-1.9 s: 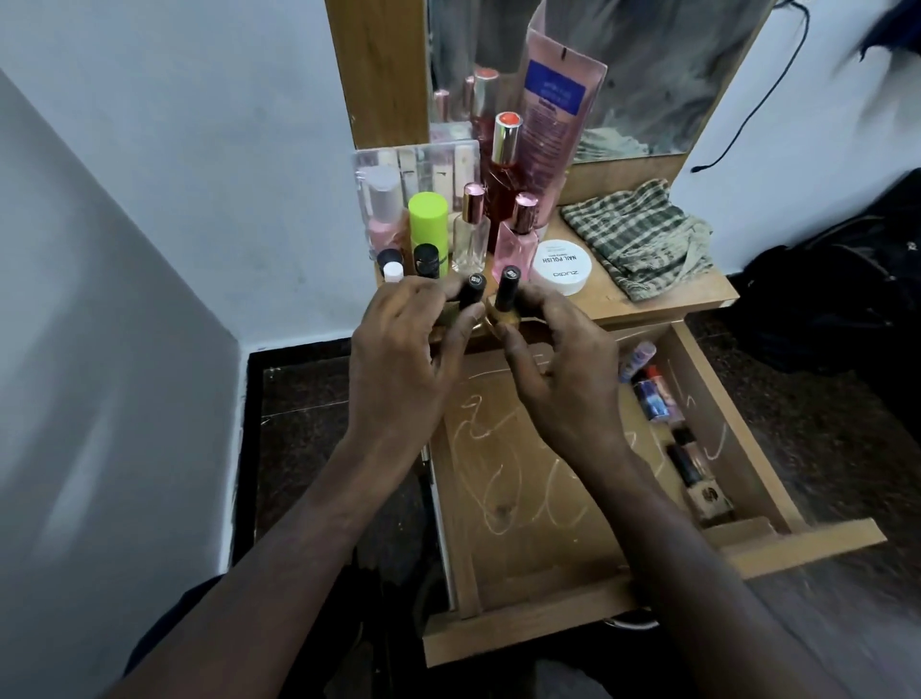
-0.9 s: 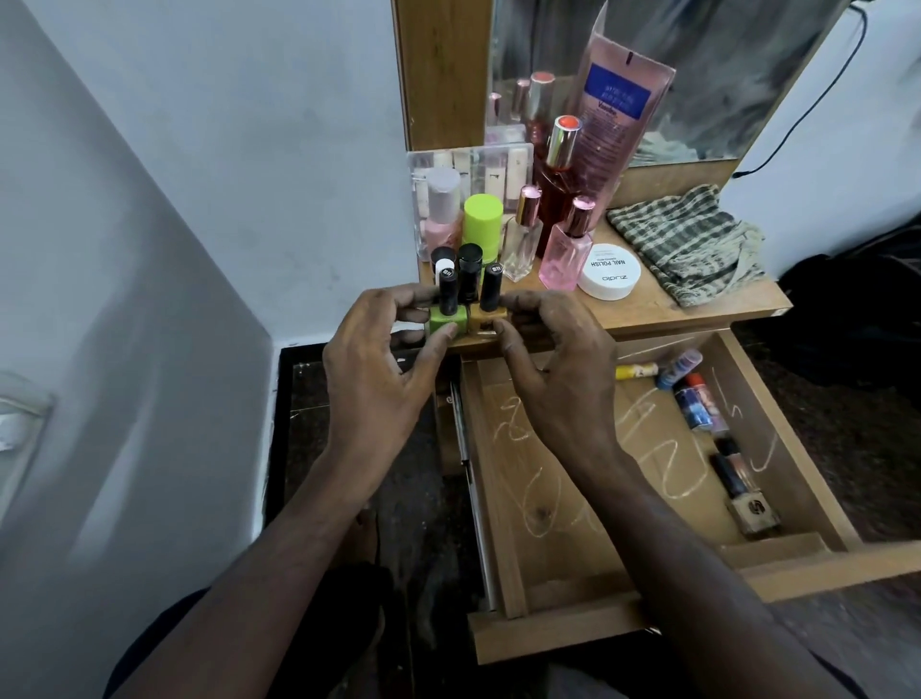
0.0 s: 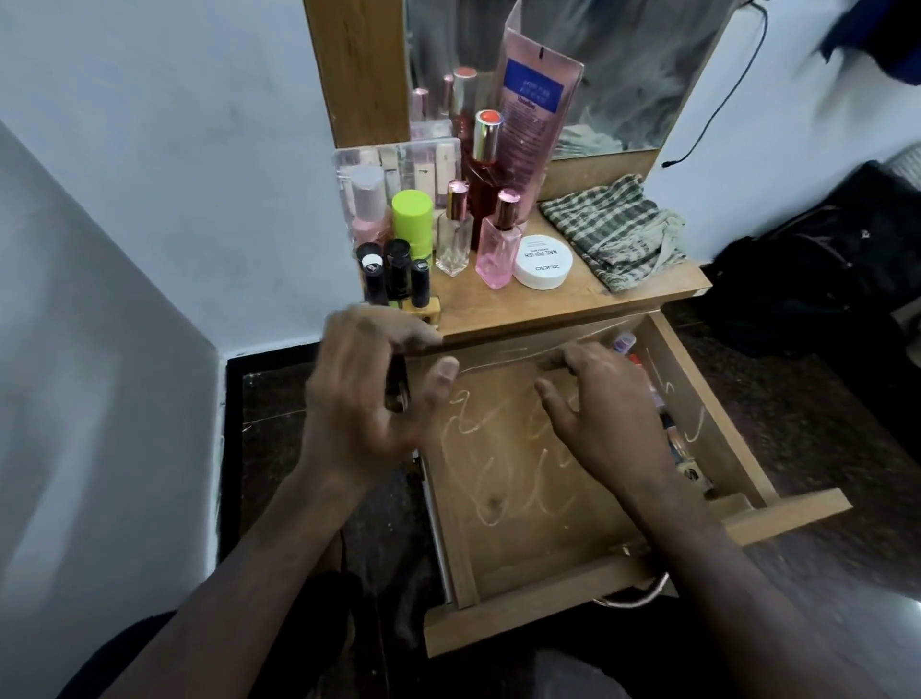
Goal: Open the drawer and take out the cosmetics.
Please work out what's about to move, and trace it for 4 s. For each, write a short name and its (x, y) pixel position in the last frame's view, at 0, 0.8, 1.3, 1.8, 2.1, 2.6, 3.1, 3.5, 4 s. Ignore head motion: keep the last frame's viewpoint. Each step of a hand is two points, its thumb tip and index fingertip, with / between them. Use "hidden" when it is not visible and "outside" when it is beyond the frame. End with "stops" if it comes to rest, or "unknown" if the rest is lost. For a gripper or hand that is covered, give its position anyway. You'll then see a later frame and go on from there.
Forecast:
blue lip balm tube: (623, 343) (608, 384) (599, 387) (585, 213) (547, 215) stops
yellow lip balm tube: hidden hidden (577, 387) (559, 372) (559, 376) (569, 329) (597, 216) (572, 224) (576, 212)
left hand: (439, 348)/(419, 334) (590, 386)/(610, 336) (570, 398)/(573, 382) (557, 390)/(548, 376) (555, 395)/(548, 380) (563, 360)/(560, 347) (569, 376)/(566, 362) (563, 373)/(560, 367) (552, 393)/(549, 364)
right hand: (541, 381)/(545, 366) (623, 376)/(619, 354) (591, 410)/(588, 391) (572, 226)/(589, 218) (533, 242)/(555, 212) (560, 347)/(568, 352) (587, 228)/(601, 223) (566, 249)/(593, 232) (477, 248)/(510, 241)

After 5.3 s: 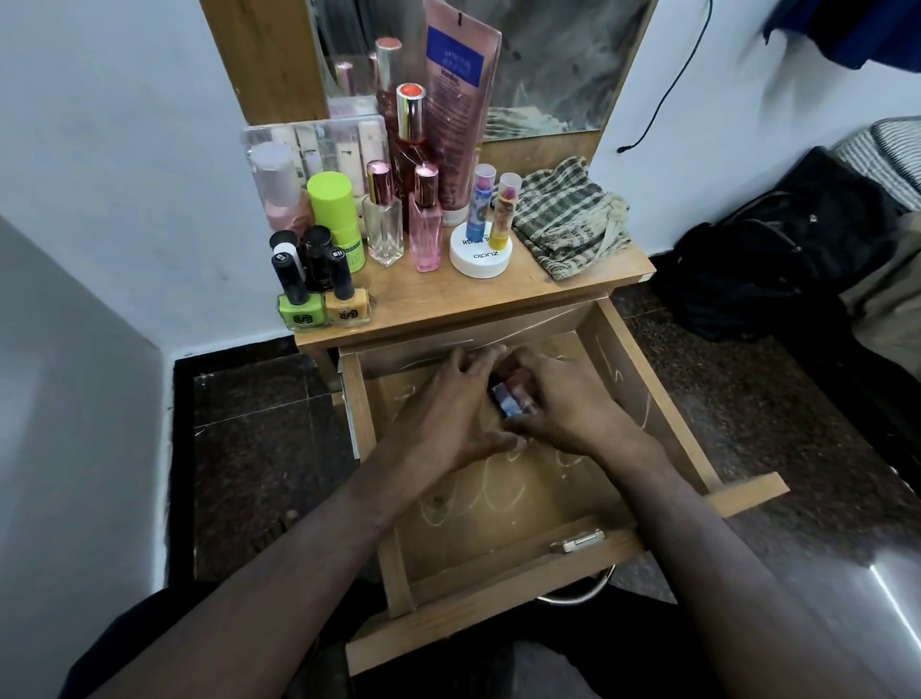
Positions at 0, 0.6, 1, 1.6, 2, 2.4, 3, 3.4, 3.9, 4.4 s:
red lip balm tube: (520, 392) (539, 314) (507, 226) (495, 222) stops
small blue nail polish bottle: (505, 401) (475, 403) (489, 385) (497, 379) (494, 354) (387, 265) (352, 241) stops
slim brown nail polish bottle: (615, 420) (615, 420) (615, 420) (615, 420) (615, 420) (615, 420) (615, 420) (600, 411) (583, 401) (566, 391)
beige nail polish bottle: (629, 464) (629, 464) (629, 464) (629, 464) (629, 464) (629, 464) (629, 464) (629, 464) (629, 464) (502, 436)
left hand: (517, 438)/(501, 338) (487, 416)/(495, 389) (504, 407)/(488, 369) (505, 405)/(485, 370) (501, 389)/(463, 358) (503, 404)/(488, 380) (480, 394)/(477, 388) (513, 393)/(501, 378) (535, 433)/(542, 406) (507, 441)/(512, 422)
right hand: (504, 419)/(497, 368) (524, 328)/(529, 304) (491, 228)/(543, 205) (486, 250)/(539, 237) (501, 366)/(504, 371) (397, 275)/(405, 262) (387, 274)/(396, 262) (635, 434)/(623, 423) (594, 412)/(598, 385) (558, 410)/(559, 393)

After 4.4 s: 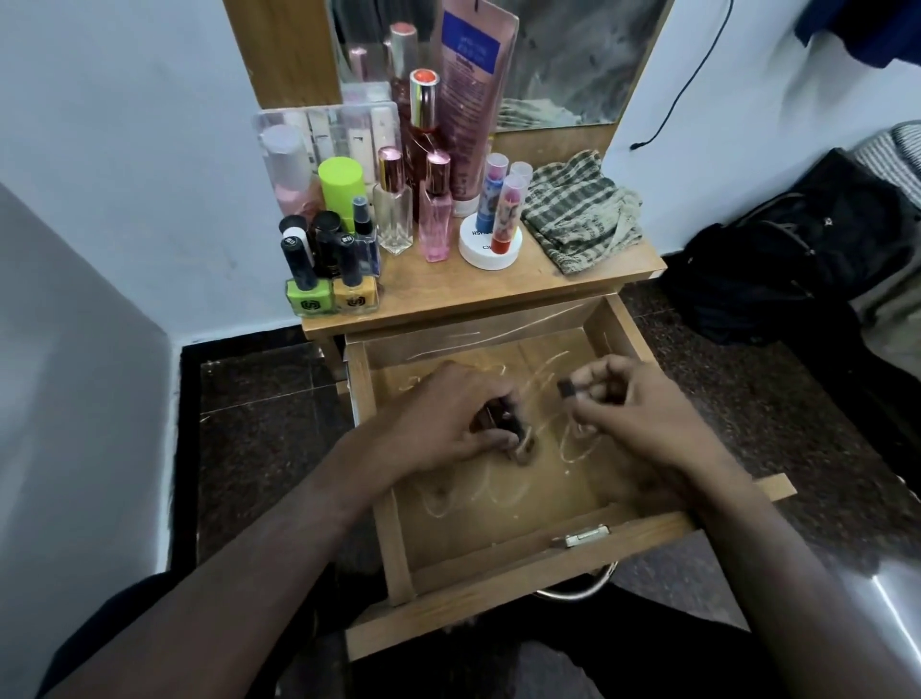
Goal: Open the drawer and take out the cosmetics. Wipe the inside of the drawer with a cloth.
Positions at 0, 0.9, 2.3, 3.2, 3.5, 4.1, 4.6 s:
slim brown nail polish bottle: (578, 389) (390, 253) (387, 262) stops
beige nail polish bottle: (512, 432) (495, 426) (416, 276) stops
green checkered cloth: (581, 210) (581, 210) (581, 210) (581, 210) (592, 216) (585, 260) (579, 386)
left hand: (517, 438)/(522, 419) (509, 436)/(497, 400) (477, 403)/(473, 393) (486, 375)/(480, 374) (488, 380)/(481, 377) (487, 384)/(478, 381) (530, 368)/(542, 363)
right hand: (569, 409)/(571, 392) (395, 271)/(409, 242) (426, 298)/(435, 266) (543, 272)/(596, 219) (520, 310)/(589, 237) (571, 327)/(569, 226) (589, 400)/(574, 389)

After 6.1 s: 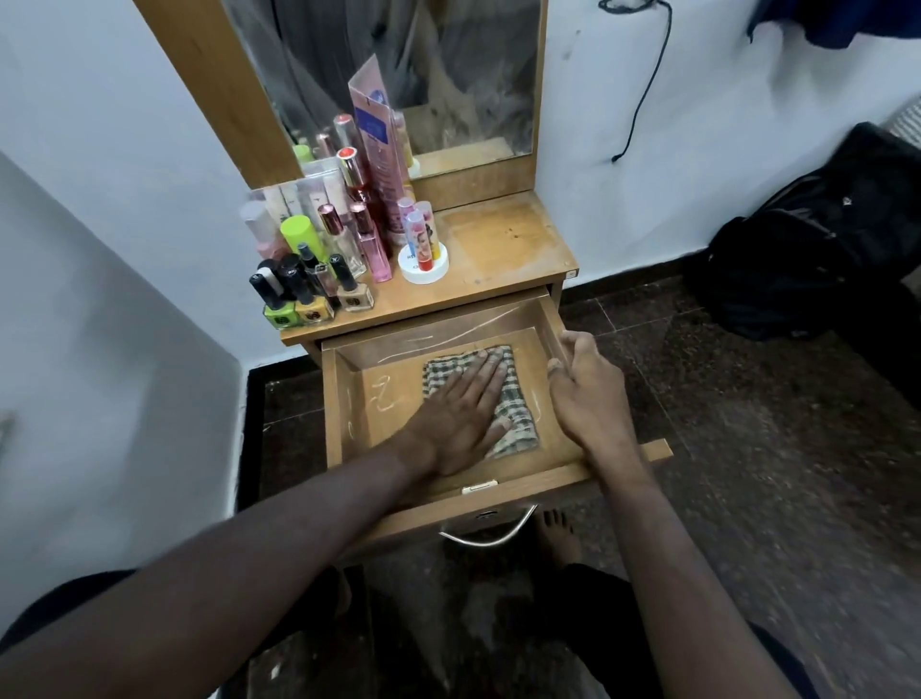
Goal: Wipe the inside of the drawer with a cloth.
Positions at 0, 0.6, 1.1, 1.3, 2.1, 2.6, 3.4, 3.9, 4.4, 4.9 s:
green checkered cloth: (482, 399) (456, 389) (510, 378) (516, 387) (420, 447) (419, 467) (537, 427) (493, 372) (474, 367) (487, 386)
left hand: (508, 419)/(498, 365) (482, 408)/(477, 353) (548, 391)/(535, 339) (546, 382)/(527, 367) (455, 456)/(440, 434) (415, 472)/(417, 469) (566, 435)/(557, 406) (464, 355)/(492, 357) (460, 358)/(481, 355) (476, 379)/(484, 375)
right hand: (555, 359)/(561, 337) (557, 355)/(562, 337) (569, 348)/(564, 339) (571, 339)/(563, 341) (556, 347)/(561, 341) (598, 344)/(584, 343) (588, 336)/(578, 348) (589, 327)/(578, 347) (586, 327)/(579, 341) (601, 329)/(587, 358)

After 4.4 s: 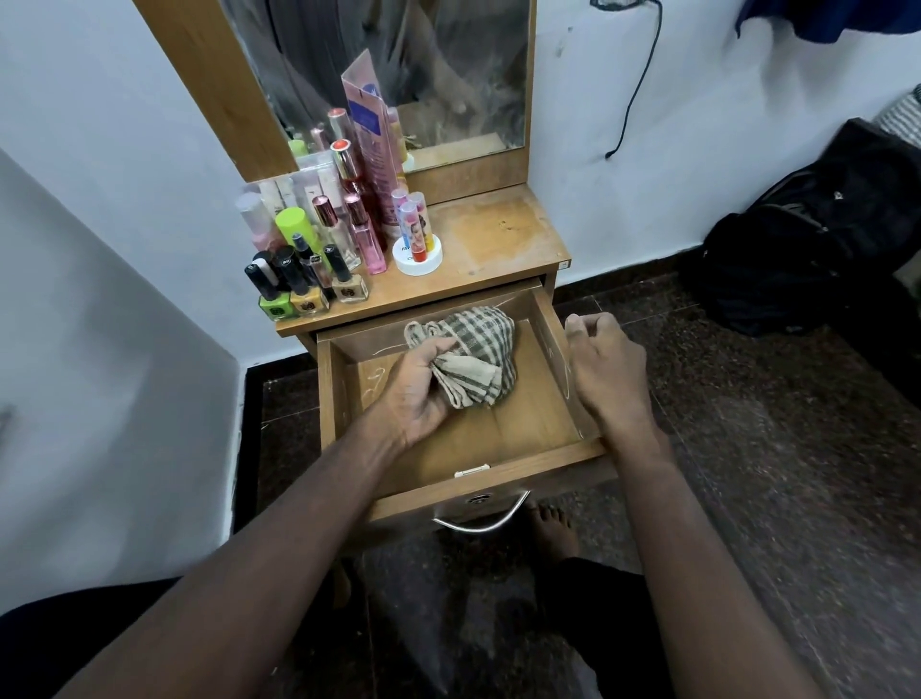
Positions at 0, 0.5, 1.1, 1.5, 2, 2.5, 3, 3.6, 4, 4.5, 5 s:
green checkered cloth: (468, 356) (480, 375) (540, 326) (552, 403) (571, 379) (543, 370) (569, 423) (555, 411) (535, 345) (495, 397) (469, 375)
left hand: (453, 348)/(475, 345) (470, 368)/(477, 365) (536, 310)/(548, 340) (557, 360)/(570, 367) (575, 401)/(594, 410) (540, 314)/(548, 324) (559, 425)/(577, 437) (548, 356)/(558, 358) (548, 348)/(565, 365) (492, 367)/(497, 353) (374, 345)/(388, 326)
right hand: (577, 314)/(571, 329) (592, 316)/(579, 346) (608, 330)/(572, 341) (611, 329)/(577, 338) (620, 328)/(580, 333) (612, 329)/(577, 332) (611, 330)/(573, 333) (610, 329)/(577, 331) (609, 328)/(576, 331) (493, 413)/(498, 394) (477, 358)/(468, 358)

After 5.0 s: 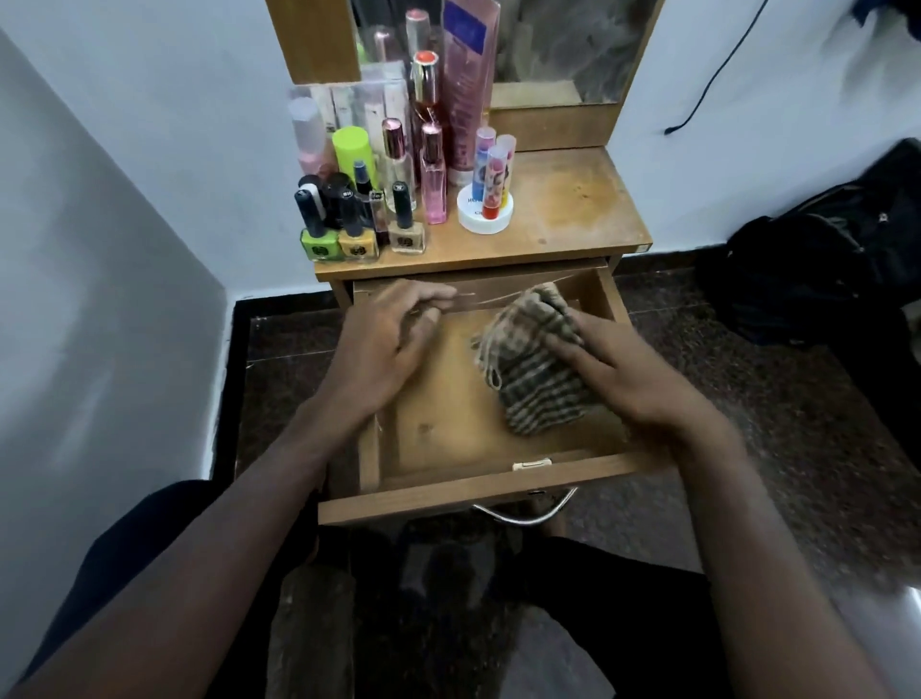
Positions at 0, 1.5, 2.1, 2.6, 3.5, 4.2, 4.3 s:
green checkered cloth: (535, 359) (453, 440) (447, 407) (377, 359) (374, 307) (377, 294) (379, 303)
left hand: (432, 310)/(449, 289) (363, 302)/(370, 300) (329, 296)/(365, 294) (317, 298)/(356, 290) (323, 289)/(354, 293) stops
right hand: (550, 341)/(535, 339) (465, 443)/(474, 439) (443, 368)/(451, 385) (373, 371)/(370, 384) (370, 334)/(367, 339) (372, 311)/(377, 337) (374, 325)/(379, 340)

